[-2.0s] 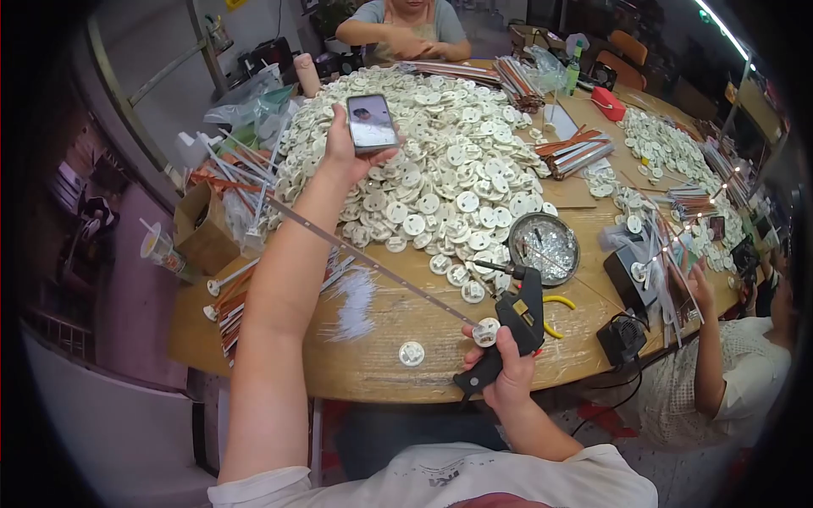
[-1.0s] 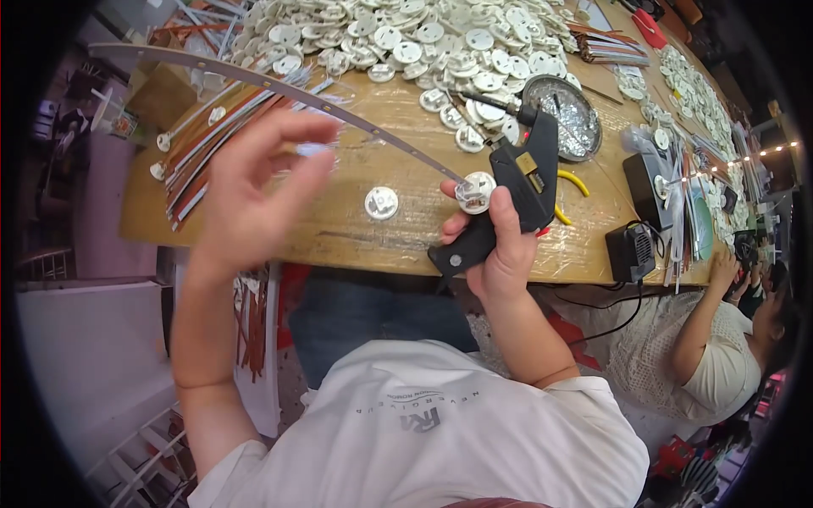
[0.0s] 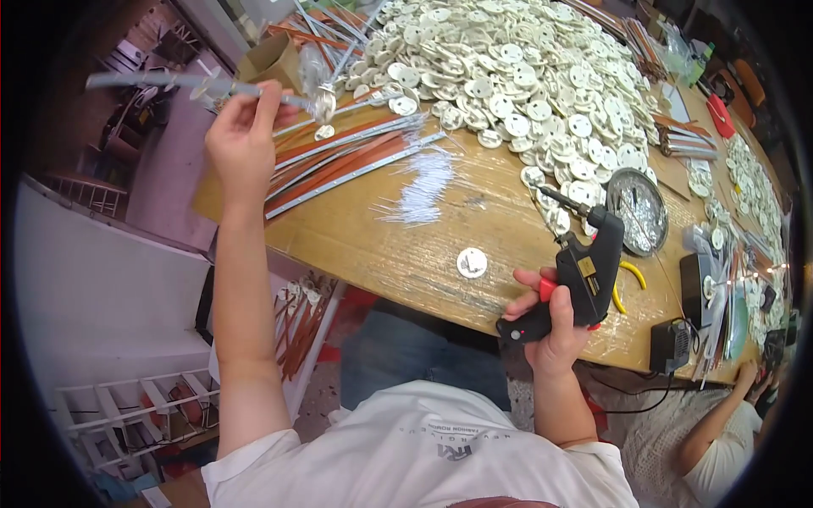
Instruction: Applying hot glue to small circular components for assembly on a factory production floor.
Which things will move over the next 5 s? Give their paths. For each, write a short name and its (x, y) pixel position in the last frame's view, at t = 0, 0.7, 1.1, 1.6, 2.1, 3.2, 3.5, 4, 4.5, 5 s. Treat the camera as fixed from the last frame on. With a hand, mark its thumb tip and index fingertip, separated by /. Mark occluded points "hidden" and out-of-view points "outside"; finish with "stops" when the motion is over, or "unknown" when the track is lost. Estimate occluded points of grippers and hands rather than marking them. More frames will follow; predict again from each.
black soldering gun with red trigger: (588, 277) (592, 282) (590, 280) (574, 269) (626, 298) (676, 324) (676, 315) (663, 274) (638, 268) (638, 271)
LED strip with white round base attached: (222, 88) (333, 19) (334, 20) hidden hidden hidden hidden hidden hidden hidden
left hand: (269, 87)/(276, 87) (351, 28)/(341, 32) (344, 27)/(333, 32) (387, 133)/(388, 120) (525, 255)/(537, 239) (652, 279)/(662, 277) (656, 256)/(676, 253) (421, 288)/(438, 273) (405, 338)/(411, 333) (354, 323)/(353, 314)
right hand: (563, 286)/(544, 266) (564, 293)/(549, 270) (562, 294)/(546, 270) (547, 293)/(541, 255) (600, 315)/(588, 287) (650, 341)/(639, 309) (654, 334)/(639, 298) (649, 287)/(624, 267) (622, 281)/(604, 264) (620, 283)/(603, 266)

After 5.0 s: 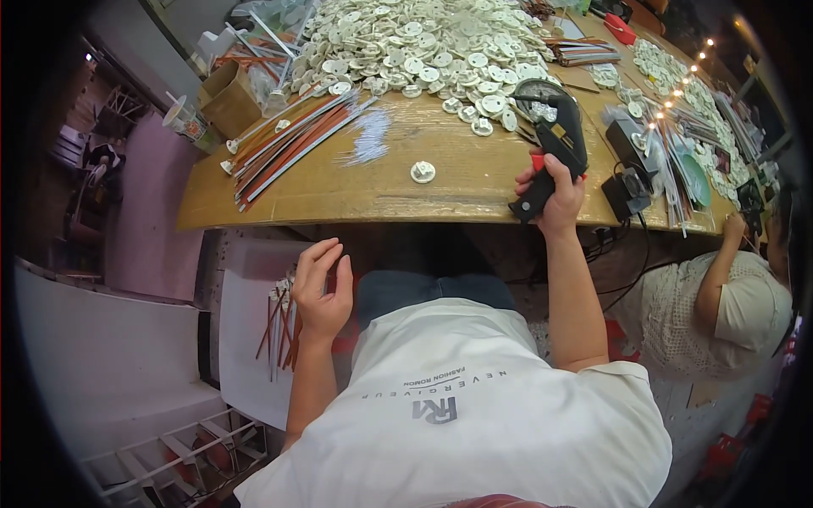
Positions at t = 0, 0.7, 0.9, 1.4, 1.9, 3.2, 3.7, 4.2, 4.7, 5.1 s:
black soldering gun with red trigger: (563, 142) (580, 146) (580, 148) (575, 143) (519, 163) (548, 152) (549, 152) (549, 151) (550, 149) (549, 157)
white round plastic base: (423, 171) (423, 171) (423, 171) (423, 171) (423, 171) (423, 171) (424, 194) stops
white LED strip with wire leads: hidden hidden hidden hidden (427, 232) (359, 188) stops
left hand: (342, 258)/(339, 246) (322, 153)/(316, 146) (321, 152)/(314, 148) (299, 135)/(297, 133) (401, 245)/(406, 225) (392, 175)/(399, 160) (429, 209)/(421, 191) (383, 170)/(378, 164) (373, 164)/(368, 167) (380, 179)/(381, 175)
right hand: (551, 155)/(534, 152) (572, 164)/(554, 161) (571, 163)/(553, 159) (566, 160)/(545, 156) (481, 192)/(484, 172) (528, 176)/(512, 167) (531, 177)/(515, 167) (532, 176)/(517, 167) (532, 176)/(516, 166) (534, 184)/(519, 174)

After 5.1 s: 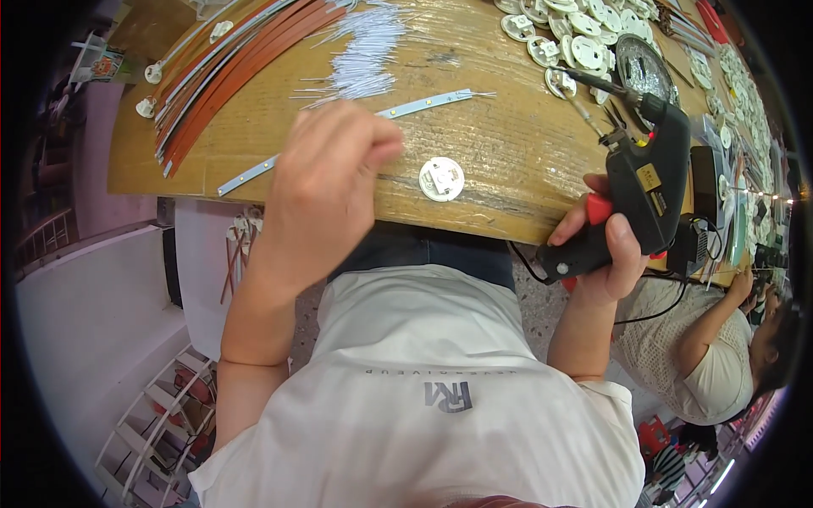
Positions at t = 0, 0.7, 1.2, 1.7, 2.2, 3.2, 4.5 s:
black soldering gun with red trigger: (648, 184) (598, 213) (594, 203) (589, 204) (590, 207) (577, 159) (581, 178)
left hand: (377, 141)/(379, 139) (420, 175)/(414, 169) (422, 178)/(416, 174) (418, 175)/(414, 171) (419, 176)/(415, 172) (418, 183)/(414, 176) (442, 181)/(441, 169)
right hand: (617, 219)/(592, 172) (578, 277)/(589, 200) (571, 276)/(576, 203) (569, 281)/(574, 212) (569, 283)/(582, 221) (544, 214)/(512, 164) (547, 229)/(497, 177)

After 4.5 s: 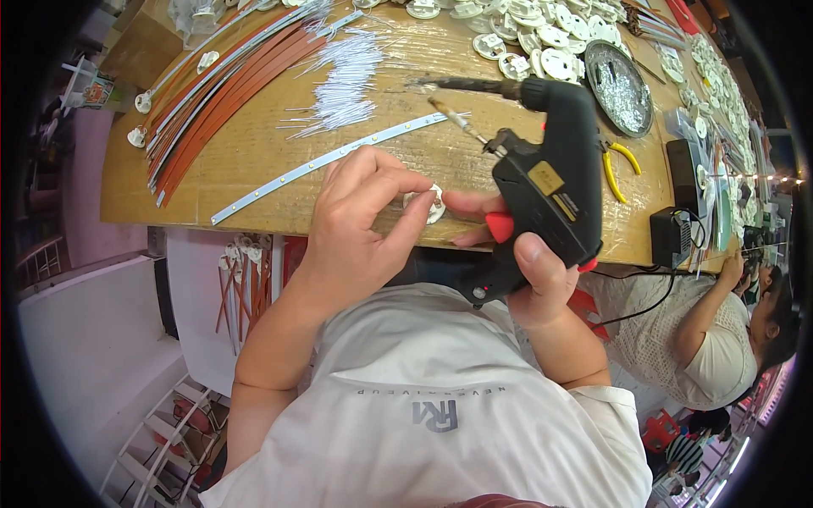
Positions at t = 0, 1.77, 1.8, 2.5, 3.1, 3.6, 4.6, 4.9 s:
black soldering gun with red trigger: (554, 185) (583, 211) (583, 214) (547, 236) (541, 236) (541, 237) (578, 168) (569, 154)
left hand: (422, 201)/(421, 190) (413, 201)/(410, 197) (413, 201)/(410, 197) (413, 203)/(409, 197) (413, 203)/(411, 196) (413, 203)/(411, 196) (415, 190)/(414, 182) (420, 179)/(414, 162)
right hand: (524, 237)/(475, 192) (559, 261)/(528, 229) (561, 263)/(530, 230) (539, 288)/(520, 238) (532, 290)/(517, 249) (534, 290)/(516, 257) (568, 221)/(525, 194) (563, 195)/(519, 175)

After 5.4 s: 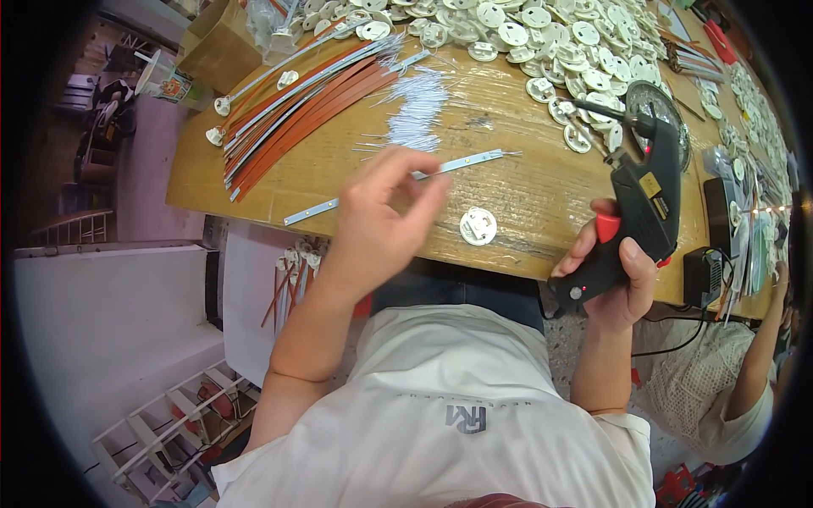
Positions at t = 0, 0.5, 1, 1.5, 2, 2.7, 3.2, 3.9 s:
black soldering gun with red trigger: (649, 194) (640, 201) (623, 221) (584, 244) (603, 244) (581, 311) (591, 310) (588, 309)
white LED strip with wire leads: (419, 174) (368, 192) (478, 237) (458, 290) (436, 287) (448, 265) (444, 262) (458, 257)
left hand: (444, 183)/(439, 170) (479, 160)/(471, 153) (469, 240)/(480, 219) (489, 290)/(498, 272) (468, 276)/(469, 268) (462, 249)/(465, 249) stops
right hand: (631, 235)/(590, 198) (622, 239)/(589, 203) (553, 262)/(565, 210) (509, 287)/(526, 227) (538, 291)/(542, 238) (560, 339)/(561, 317) (554, 351)/(577, 287) (555, 338)/(562, 312)

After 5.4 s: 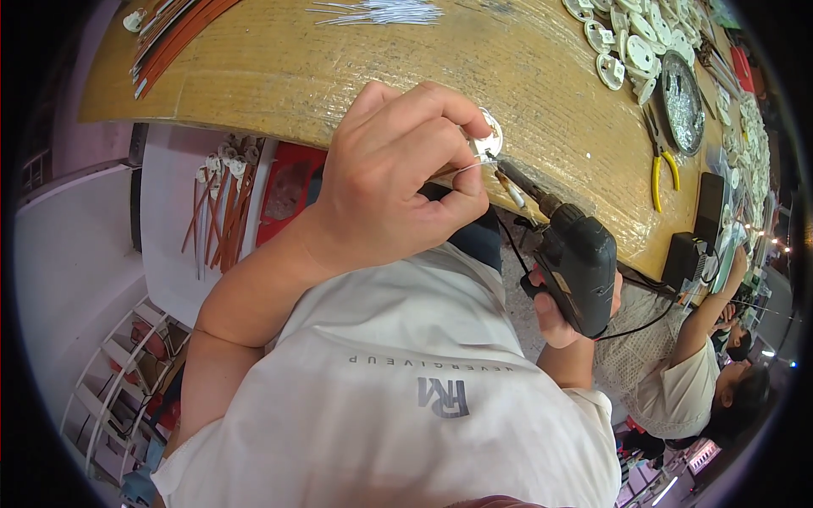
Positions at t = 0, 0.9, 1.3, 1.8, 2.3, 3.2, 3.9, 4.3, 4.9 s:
black soldering gun with red trigger: (575, 268) (577, 267) (577, 268) (576, 268) (597, 270) (593, 265) (620, 238) (619, 230) (593, 189)
white LED strip with wire leads: (442, 175) (443, 175) (444, 175) (444, 175) (444, 174) (439, 174) (350, 161) (297, 157) (297, 179)
right hand: (538, 290)/(551, 259) (542, 292)/(552, 260) (540, 290)/(551, 257) (540, 291)/(550, 258) (553, 293)/(550, 277) (550, 288)/(548, 275) (570, 282)/(556, 214) (568, 281)/(527, 180) (546, 238)/(521, 157)

